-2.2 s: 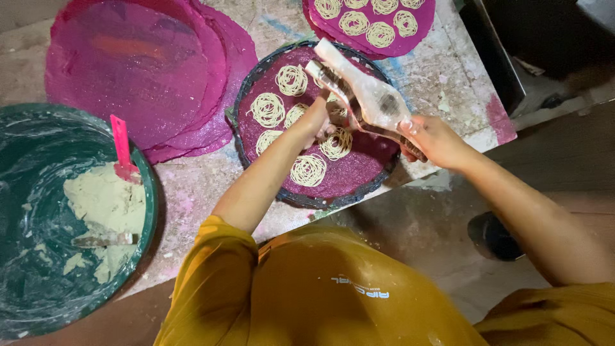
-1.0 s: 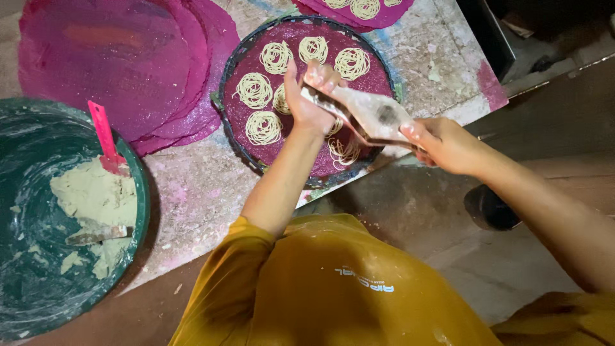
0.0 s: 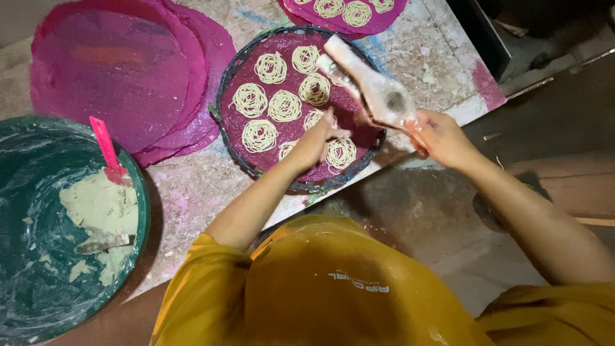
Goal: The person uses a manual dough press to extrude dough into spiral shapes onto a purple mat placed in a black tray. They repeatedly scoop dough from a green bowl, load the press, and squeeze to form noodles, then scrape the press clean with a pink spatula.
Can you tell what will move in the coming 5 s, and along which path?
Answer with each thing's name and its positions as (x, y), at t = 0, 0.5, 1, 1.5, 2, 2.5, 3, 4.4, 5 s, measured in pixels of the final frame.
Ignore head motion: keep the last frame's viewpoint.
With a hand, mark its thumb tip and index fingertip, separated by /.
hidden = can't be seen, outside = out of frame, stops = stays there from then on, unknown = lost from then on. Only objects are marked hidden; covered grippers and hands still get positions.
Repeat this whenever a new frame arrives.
wooden dough press: (380, 98) (375, 105) (376, 80) (379, 69) (386, 52) (441, 98) (479, 108) (483, 114) (285, 236)
purple mesh mat with orange streak: (111, 75) (111, 75) (111, 75) (111, 75) (111, 75) (111, 75) (111, 75) (297, 103) (308, 80)
left hand: (328, 119)/(330, 110) (297, 43)/(326, 48) (303, 38)/(319, 50) (308, 24)/(322, 35) (338, 65)/(347, 71) (302, 105)/(305, 88) (181, 138)/(171, 119) (343, 165)/(349, 140) (288, 224)/(280, 196)
right hand: (409, 121)/(413, 138) (412, 106)/(412, 143) (405, 83)/(415, 105) (410, 70)/(412, 77) (416, 68)/(418, 91) (457, 129)/(433, 134) (485, 135)/(446, 124) (479, 151)/(449, 134) (310, 221)/(285, 179)

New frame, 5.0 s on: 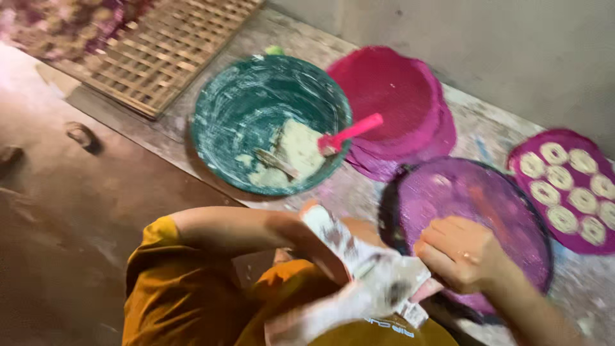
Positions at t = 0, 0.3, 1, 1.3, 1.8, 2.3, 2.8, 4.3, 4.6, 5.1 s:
wooden dough press: (370, 281) (299, 255) (243, 121) (229, 143) (234, 151) (238, 152) (245, 130) (258, 121) (266, 142) (265, 135)
dough-covered flat scraper stick: (276, 162) (276, 162) (276, 162) (281, 172) (287, 176) (293, 181) (284, 142) (290, 136) (278, 145) (268, 137)
left hand: (375, 276)/(387, 255) (297, 235)/(298, 232) (244, 148)/(247, 142) (244, 144)/(231, 121) (247, 148)/(235, 129) (250, 145)/(242, 125) (251, 142)/(247, 108) (260, 120)/(243, 84) (276, 165)/(282, 126) (276, 156)/(279, 125)
right hand: (411, 295)/(424, 252) (338, 250)/(332, 248) (301, 119)/(303, 94) (307, 181)/(308, 172) (313, 161)/(311, 162) (312, 196)/(311, 193) (313, 149)/(312, 150) (313, 142)/(307, 136) (286, 161)/(288, 157) (277, 150)/(278, 146)

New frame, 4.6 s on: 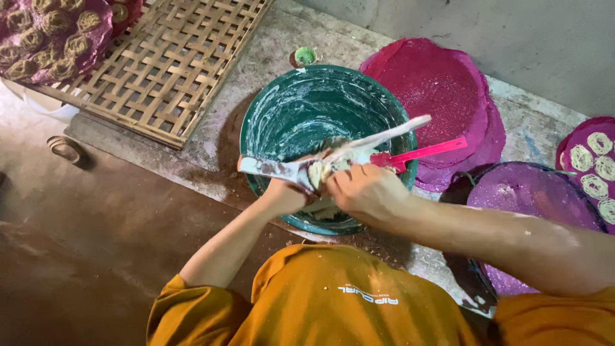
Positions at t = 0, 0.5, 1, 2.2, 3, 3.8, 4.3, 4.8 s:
wooden dough press: (317, 165) (313, 157) (280, 129) (499, 254) (580, 287) (548, 259) (555, 248) (543, 235)
dough-covered flat scraper stick: (336, 171) (327, 165) (310, 161) (325, 166) stops
left hand: (331, 190)/(333, 147) (326, 179)/(329, 145) (289, 128)/(265, 95) (476, 287)/(485, 255) (526, 195)/(588, 175) (494, 171)/(509, 177) (514, 163)/(528, 167) (468, 216)/(459, 205)
right hand: (347, 188)/(348, 183) (340, 180)/(340, 175) (340, 183)/(326, 162) outside outside/(532, 320) (579, 300)/(552, 334) (582, 290)/(560, 318) (572, 275)/(541, 281)

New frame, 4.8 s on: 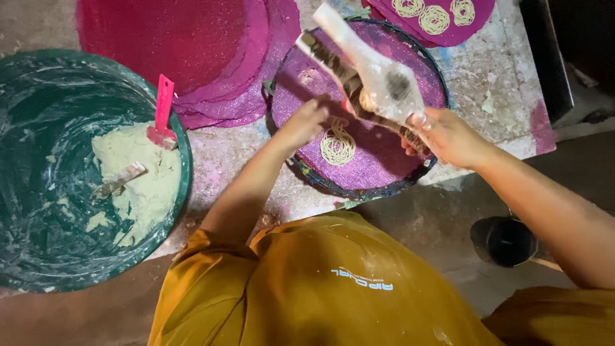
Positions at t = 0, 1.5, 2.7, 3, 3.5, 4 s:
wooden dough press: (382, 91) (339, 83) (422, 108) (432, 114) (356, 65) (351, 44)
left hand: (328, 108)/(323, 99) (244, 28)/(260, 38) (316, 148)/(308, 135) (290, 131)/(291, 121) outside/(290, 3) outside
right hand: (416, 116)/(404, 133) (377, 96)/(386, 121) (445, 147)/(404, 132) (455, 157)/(414, 139) (392, 78)/(394, 116) (380, 58)/(393, 82)

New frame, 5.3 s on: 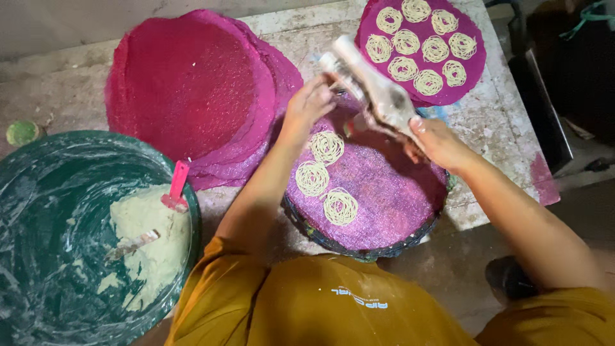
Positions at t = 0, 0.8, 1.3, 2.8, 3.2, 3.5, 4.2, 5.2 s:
wooden dough press: (382, 104) (360, 79) (377, 79) (474, 155) (484, 165) (486, 166) (482, 168) (317, 306)
purple mesh mat with orange streak: (367, 175) (367, 175) (367, 175) (362, 170) (361, 171) (361, 170) (362, 168) (357, 167)
left hand: (327, 85)/(329, 68) (289, 27)/(309, 44) (305, 27)/(335, 32) (321, 112)/(318, 112) (322, 126)/(317, 125) (319, 110)/(316, 111) (320, 103)/(327, 93) (327, 295)/(339, 286)
right hand: (413, 118)/(405, 145) (386, 91)/(388, 99) (402, 90)/(406, 108) (482, 194)/(446, 183) (489, 200)/(451, 193) (488, 203)/(453, 195) (480, 210)/(447, 199) (366, 326)/(371, 273)

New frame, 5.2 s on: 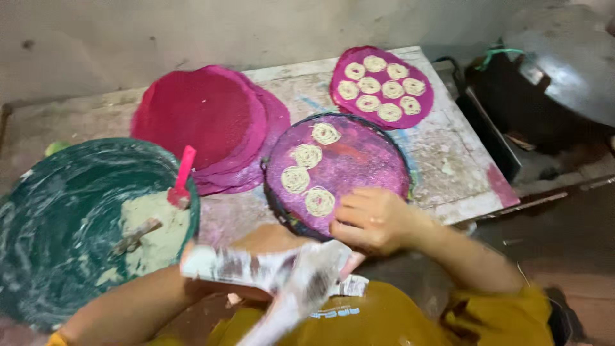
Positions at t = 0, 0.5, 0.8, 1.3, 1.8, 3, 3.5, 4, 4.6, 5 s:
wooden dough press: (298, 274) (178, 289) (138, 249) (87, 276) (105, 278) (118, 248) (114, 243) (74, 238) (60, 234) (47, 234)
dough-covered flat scraper stick: (136, 235) (136, 235) (161, 234) (194, 232) (219, 231) (143, 237) (131, 237) (113, 222) (66, 211) (137, 211)
left hand: (310, 274)/(320, 265) (163, 308)/(171, 289) (116, 305)/(148, 280) (111, 270)/(83, 264) (127, 268)/(93, 262) (143, 255)/(122, 234) (142, 247)/(115, 222) (101, 240)/(87, 228) (80, 232)/(44, 219) (76, 228)/(24, 219)
right hand: (340, 279)/(341, 230) (263, 277)/(266, 260) (165, 159)/(154, 167) (187, 220)/(182, 214) (234, 224)/(223, 219) (184, 217)/(167, 214) (170, 218)/(159, 215) (159, 202)/(143, 201) (112, 210)/(76, 199) (161, 218)/(138, 209)

